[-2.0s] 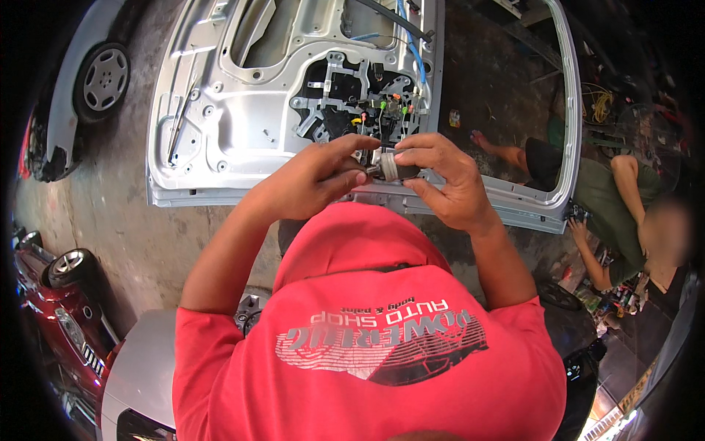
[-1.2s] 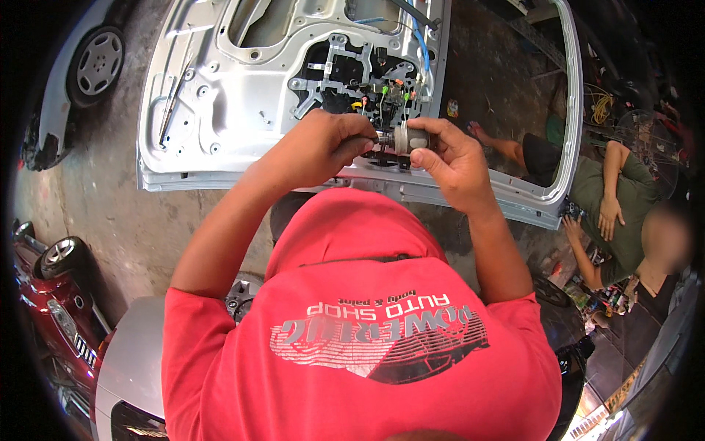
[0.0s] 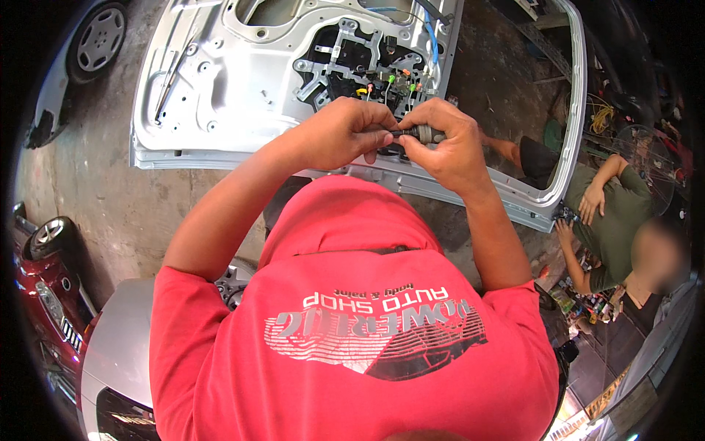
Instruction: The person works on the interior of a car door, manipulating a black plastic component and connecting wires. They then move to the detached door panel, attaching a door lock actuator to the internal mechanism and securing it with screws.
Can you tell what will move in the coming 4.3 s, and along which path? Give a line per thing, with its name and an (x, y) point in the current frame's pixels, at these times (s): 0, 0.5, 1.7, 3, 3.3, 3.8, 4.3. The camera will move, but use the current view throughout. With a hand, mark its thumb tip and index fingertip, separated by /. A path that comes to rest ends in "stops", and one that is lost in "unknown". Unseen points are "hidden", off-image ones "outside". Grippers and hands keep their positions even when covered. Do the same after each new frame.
stubby gray and black screwdriver: (424, 135) (434, 131) (422, 125) (394, 106) stops
left hand: (390, 139)/(392, 137) (402, 131)/(401, 130) (381, 125)/(387, 118) (373, 107)/(380, 104) (365, 99)/(381, 100) (365, 104)/(382, 104) (366, 105)/(380, 105)
right hand: (409, 139)/(408, 124) (417, 133)/(420, 119) (407, 136)/(410, 109) (403, 114)/(394, 96) (404, 114)/(392, 98) stops

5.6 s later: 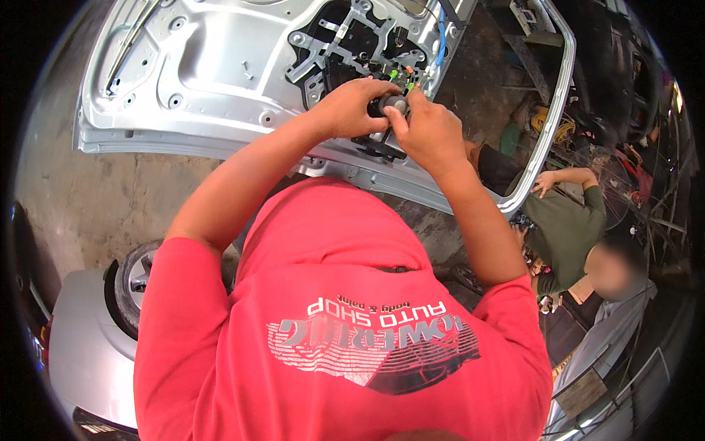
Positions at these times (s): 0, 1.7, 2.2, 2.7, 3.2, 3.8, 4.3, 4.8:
left hand: (386, 119)/(399, 93) (388, 121)/(397, 95) (371, 105)/(376, 103) (379, 107)/(383, 103) (382, 112)/(390, 113) (384, 110)/(387, 111) stops
right hand: (394, 113)/(410, 104) (393, 115)/(408, 105) (396, 118)/(410, 112) (393, 108)/(414, 115) (395, 120)/(410, 108) (400, 112)/(417, 119) (398, 117)/(411, 113) (395, 117)/(412, 103)

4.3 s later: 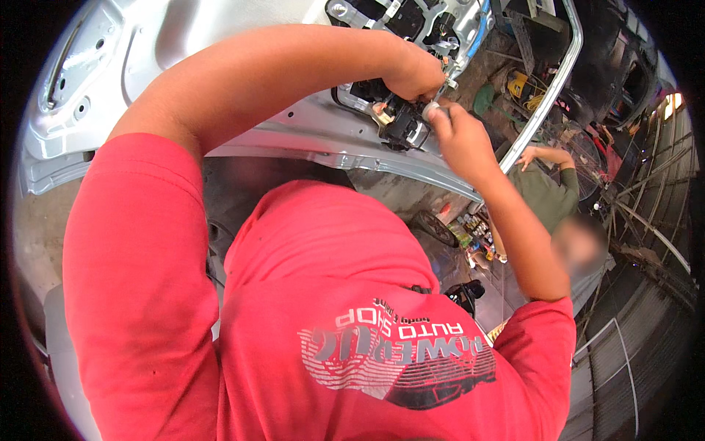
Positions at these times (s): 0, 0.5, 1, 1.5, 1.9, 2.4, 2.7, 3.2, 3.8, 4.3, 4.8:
right hand: (429, 114)/(439, 109) (430, 117)/(446, 102) (432, 117)/(442, 113) (431, 115)/(443, 114) (435, 106)/(444, 122) (434, 109)/(449, 113) (433, 115)/(447, 108) (430, 121)/(443, 99) (434, 118)/(445, 99) (436, 124)/(438, 92) (437, 120)/(442, 112)

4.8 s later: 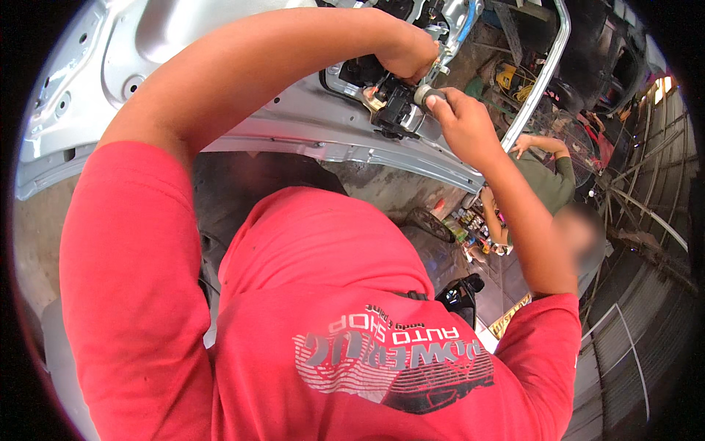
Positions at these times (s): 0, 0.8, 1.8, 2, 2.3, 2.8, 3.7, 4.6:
stubby gray and black screwdriver: (425, 96) (430, 91) (423, 89) (429, 93) (477, 144) (423, 184) (393, 173) (400, 190)
small silver screw: hidden hidden hidden hidden hidden hidden (333, 132) (365, 146)
left hand: (402, 74)/(405, 81) (396, 76)/(403, 76) (397, 82)/(399, 82) (400, 74)/(408, 76) outside (232, 45)/(221, 32) (337, 132)/(325, 127) (361, 148)/(367, 143)
right hand: (430, 104)/(435, 97) (431, 99)/(436, 86) (424, 96)/(437, 101) (434, 99)/(444, 100) (483, 159)/(473, 137) (430, 201)/(418, 175) (395, 187)/(390, 165) (394, 200)/(408, 183)

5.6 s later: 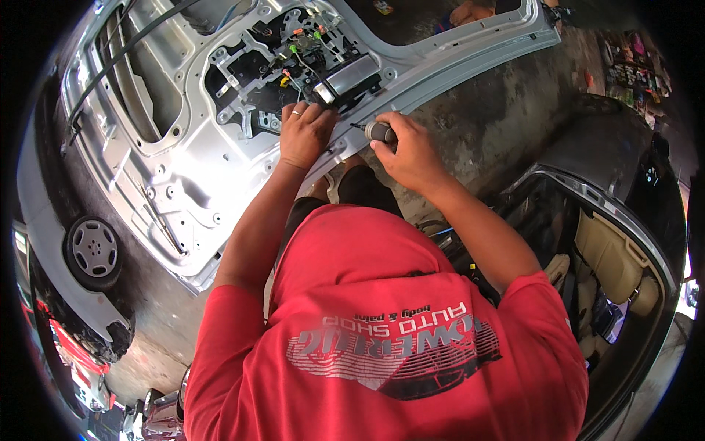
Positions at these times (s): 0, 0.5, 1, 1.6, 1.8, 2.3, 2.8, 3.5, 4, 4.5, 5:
stubby gray and black screwdriver: (377, 131) (374, 143) (379, 145) (373, 143) (372, 137) (358, 119) (355, 116) (344, 114) (344, 110) (327, 110) (328, 122)
left hand: (335, 121)/(332, 117) (329, 120)/(329, 113) (328, 119)/(329, 114) (326, 121)/(328, 113) (328, 120)/(329, 113) (334, 120)/(319, 106) (335, 118)/(323, 105) stops
right hand: (375, 143)/(381, 121) (373, 153)/(379, 131) (378, 155)/(384, 136) (373, 152)/(378, 133) (372, 146)/(377, 126) (359, 131)/(362, 106) (355, 128)/(359, 105) (350, 123)/(348, 104) (342, 119)/(357, 99) (322, 124)/(331, 109) (325, 126)/(344, 109)

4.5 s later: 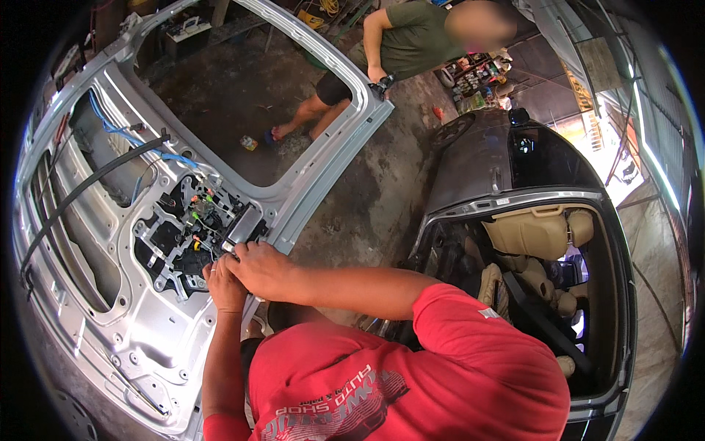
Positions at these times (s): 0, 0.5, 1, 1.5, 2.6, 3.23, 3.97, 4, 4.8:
stubby gray and black screwdriver: (235, 260) (238, 270) (242, 269) hidden (253, 257) (251, 254) (248, 255) (251, 254) (240, 257)
left hand: (239, 265)/(232, 258) (240, 266)/(232, 257) (241, 267)/(236, 263) (246, 267)/(239, 262) (252, 262)/(245, 262) (250, 260)/(236, 262) stops
right hand: (235, 273)/(237, 259) (238, 274)/(246, 255) (243, 274)/(247, 258) (247, 270)/(249, 255) (255, 264)/(266, 249) (263, 262)/(250, 246) (258, 258)/(248, 247) (259, 259)/(252, 246) (252, 255)/(244, 251)

